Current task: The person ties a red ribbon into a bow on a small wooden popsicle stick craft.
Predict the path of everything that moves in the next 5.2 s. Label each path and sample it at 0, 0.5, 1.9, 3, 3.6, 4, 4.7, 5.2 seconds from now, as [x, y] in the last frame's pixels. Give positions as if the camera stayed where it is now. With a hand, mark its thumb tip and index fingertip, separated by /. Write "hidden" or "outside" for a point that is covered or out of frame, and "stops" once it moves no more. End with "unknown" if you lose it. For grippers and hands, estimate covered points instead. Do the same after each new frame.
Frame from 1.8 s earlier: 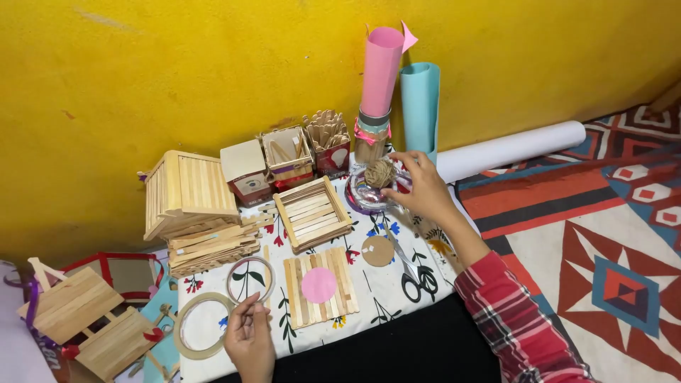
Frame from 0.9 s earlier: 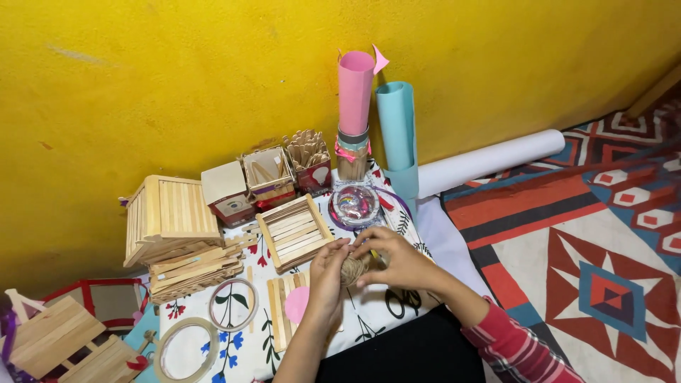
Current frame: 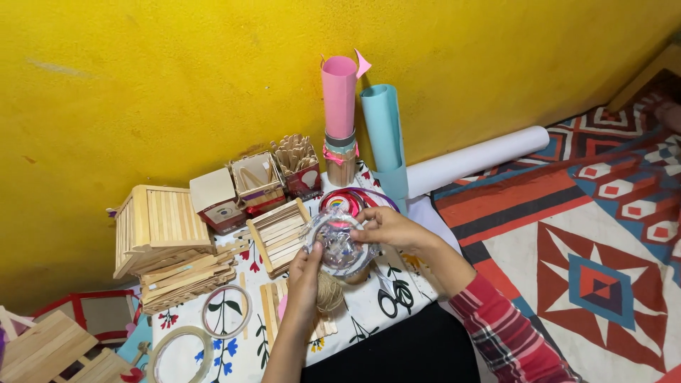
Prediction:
ball of jute twine: [328, 293] [300, 290] [336, 269] [324, 271] [329, 271] [340, 259] hidden hidden
round silver foil ring: [340, 244] [304, 244] [328, 222] [326, 220] [326, 219] [342, 206] [359, 201] [362, 201]
red ribbon spool with rainbow label: [339, 205] [338, 207] [339, 201] [330, 224] [333, 223] [352, 213] [405, 177] [424, 166]
left hand: [317, 247]/[329, 249] [284, 252]/[293, 257] [324, 234]/[329, 228] [323, 234]/[317, 224] [330, 232]/[324, 223] [348, 219]/[342, 211] [345, 193]/[341, 198] [377, 214]/[370, 195]
right hand: [353, 237]/[353, 230] [338, 224]/[348, 194] [341, 218]/[345, 191] [349, 223]/[345, 205] [349, 221]/[349, 198] [352, 214]/[353, 206] [417, 172]/[406, 183] [441, 148]/[423, 167]

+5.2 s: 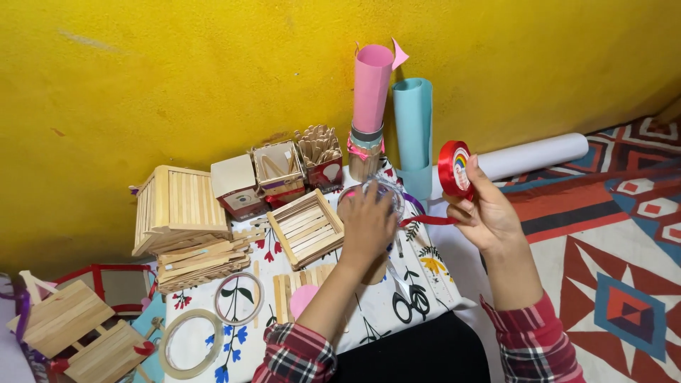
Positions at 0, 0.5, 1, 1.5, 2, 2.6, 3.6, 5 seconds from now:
red ribbon spool with rainbow label: [456, 169] [543, 137] [397, 209] [324, 233] [234, 274] [191, 319] [219, 341] [219, 341]
left hand: [397, 213]/[391, 193] [369, 224]/[367, 204] [351, 214]/[379, 202] [320, 229]/[319, 226] [208, 267]/[230, 251] [168, 310]/[183, 293] [304, 320]/[290, 292] [293, 314]/[304, 330]
right hand: [477, 151]/[454, 169] [574, 126]/[531, 131] [412, 203]/[405, 203] [410, 236]/[402, 236] [396, 279]/[394, 280] [368, 274]/[370, 277] [316, 303]/[317, 301] [317, 316]/[325, 323]

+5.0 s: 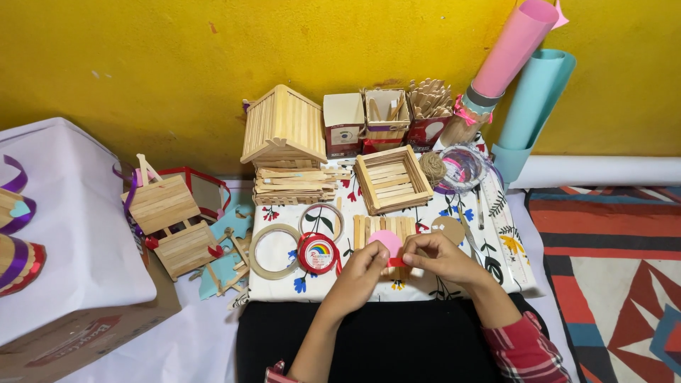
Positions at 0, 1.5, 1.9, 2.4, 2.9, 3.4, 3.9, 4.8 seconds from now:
left hand: [385, 251]/[391, 269] [382, 248]/[380, 248] [382, 247]/[381, 237] [387, 250]/[381, 243] [380, 249]/[380, 237] [372, 236]/[380, 253] [368, 238]/[380, 244] [386, 253]/[377, 232]
right hand: [402, 261]/[407, 270] [399, 244]/[392, 232] [420, 226]/[397, 233] [387, 271]/[386, 270] [388, 291]/[391, 289] [398, 246]/[396, 244] [385, 252]/[392, 231] [392, 260]/[390, 257]

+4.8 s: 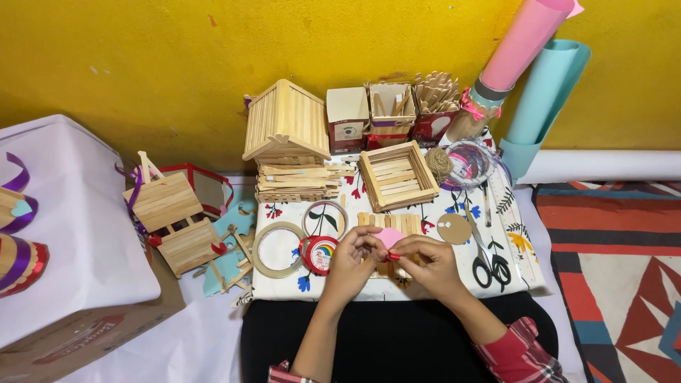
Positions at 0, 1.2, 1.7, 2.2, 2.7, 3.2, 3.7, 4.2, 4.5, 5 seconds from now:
left hand: [390, 251]/[380, 229] [388, 254]/[398, 251] [391, 259]/[397, 252] [387, 261]/[379, 225] [384, 260]/[389, 235] [384, 260]/[374, 228] [394, 252]/[397, 248] [398, 263]/[394, 262] [400, 268]/[396, 267] [400, 255]/[398, 255]
right hand: [395, 257]/[394, 255] [400, 244]/[406, 238] [400, 259]/[393, 257] [397, 254]/[393, 256] [395, 256]/[391, 265] [395, 251]/[389, 253] [402, 249]/[397, 254] [410, 244]/[405, 232] [413, 243]/[412, 228] [402, 242]/[398, 242]

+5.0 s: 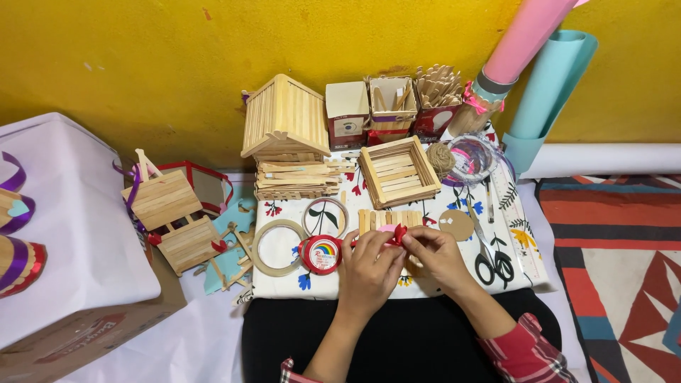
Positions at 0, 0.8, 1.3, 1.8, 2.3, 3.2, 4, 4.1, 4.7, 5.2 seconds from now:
left hand: [401, 251]/[399, 251] [388, 250]/[387, 242] [396, 253]/[391, 244] [389, 246]/[384, 239] [390, 242]/[394, 240] [387, 249]/[383, 247] [377, 238]/[375, 245] [378, 238]/[375, 244] [399, 248]/[395, 242] [394, 249]/[392, 242]
right hand: [403, 238]/[399, 238] [397, 257]/[394, 253] [399, 251]/[396, 246] [400, 249]/[400, 249] [393, 262]/[397, 238] [405, 247]/[398, 238] [401, 240]/[403, 241] [402, 237]/[403, 239] [397, 244]/[396, 235] [399, 244]/[398, 242]

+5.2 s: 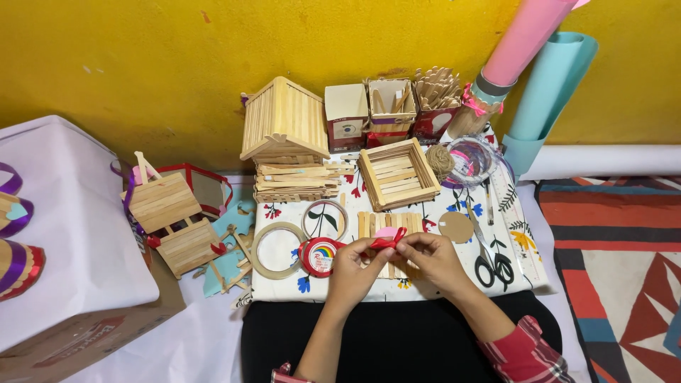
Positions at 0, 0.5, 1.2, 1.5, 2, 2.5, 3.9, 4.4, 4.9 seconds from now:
left hand: [393, 252]/[391, 245] [337, 229]/[340, 224] [411, 269]/[389, 233] [399, 257]/[401, 258] [393, 262]/[395, 271] [394, 261]/[393, 270] [397, 258]/[393, 267] [366, 241]/[376, 244] [385, 247]/[387, 248]
right hand: [398, 247]/[397, 245] [452, 208]/[446, 212] [423, 236]/[425, 241] [421, 238]/[418, 238] [401, 274]/[392, 239] [414, 260]/[417, 264] [421, 238]/[403, 259] [407, 288]/[408, 284] [411, 248]/[407, 247]

